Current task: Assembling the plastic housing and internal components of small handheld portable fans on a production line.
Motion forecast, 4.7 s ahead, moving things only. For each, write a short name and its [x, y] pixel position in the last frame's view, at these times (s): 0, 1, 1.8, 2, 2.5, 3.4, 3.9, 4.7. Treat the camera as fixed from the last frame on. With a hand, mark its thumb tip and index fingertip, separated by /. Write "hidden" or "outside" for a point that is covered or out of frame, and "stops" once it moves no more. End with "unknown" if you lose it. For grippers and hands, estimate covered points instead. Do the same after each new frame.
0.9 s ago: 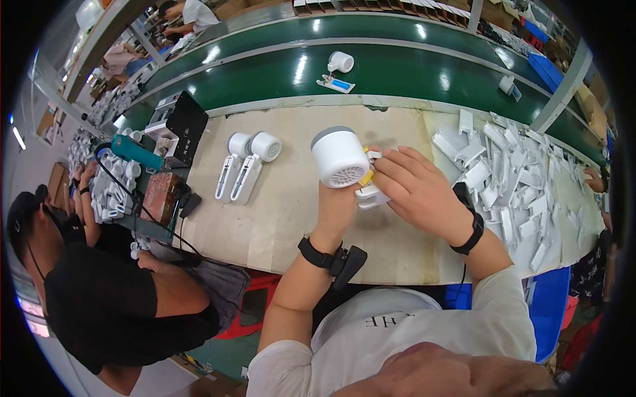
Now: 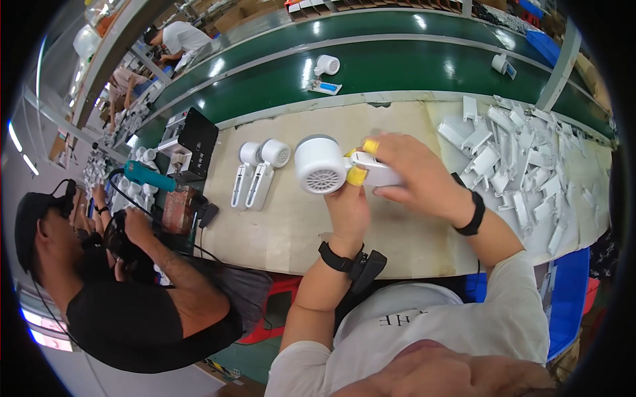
white handheld fan: [340, 168] [297, 167] [288, 169] stops
white handheld fan: [324, 76] [307, 85] [376, 149] [389, 165] [402, 198] [435, 181] [436, 185] [392, 157]
left hand: [357, 169]/[348, 150] [297, 186]/[287, 175] [350, 135]/[370, 132] [367, 139]/[385, 135] [392, 170]/[410, 169] [420, 194]/[419, 183] [429, 209]/[421, 193] [395, 159]/[406, 151]
right hand: [386, 183]/[373, 145] [320, 94]/[323, 88] [377, 173]/[382, 170] [410, 195]/[418, 169] [447, 213]/[416, 170] [468, 180]/[452, 160] [459, 194]/[440, 155] [494, 176]/[479, 160]

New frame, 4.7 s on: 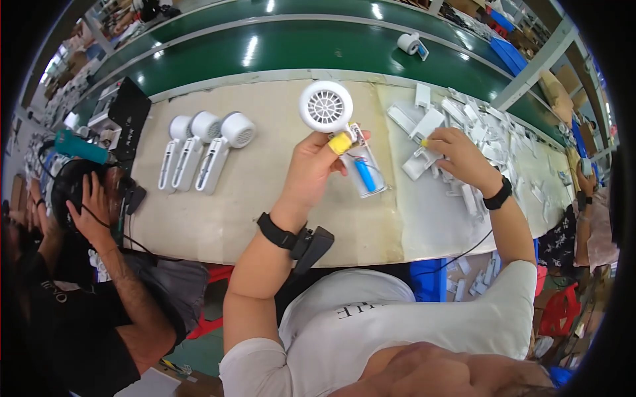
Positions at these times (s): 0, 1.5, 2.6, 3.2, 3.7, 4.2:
white handheld fan: [343, 134] [328, 133] [267, 137] [253, 141] [249, 146] [249, 146]
white handheld fan: [411, 46] [411, 46] [411, 46] [352, 32] [345, 51] [356, 166]
white plastic handle cover: [419, 163] [365, 145] [304, 168] hidden hidden hidden
left hand: [344, 137]/[356, 130] [334, 143]/[332, 122] [278, 143]/[275, 127] [264, 168]/[241, 134] [339, 157]/[351, 154] [349, 148]/[359, 148]
right hand: [444, 163]/[430, 146] [366, 158]/[365, 116] [336, 178]/[342, 171] [367, 40]/[370, 41] [379, 48]/[371, 39] [391, 175]/[386, 141]

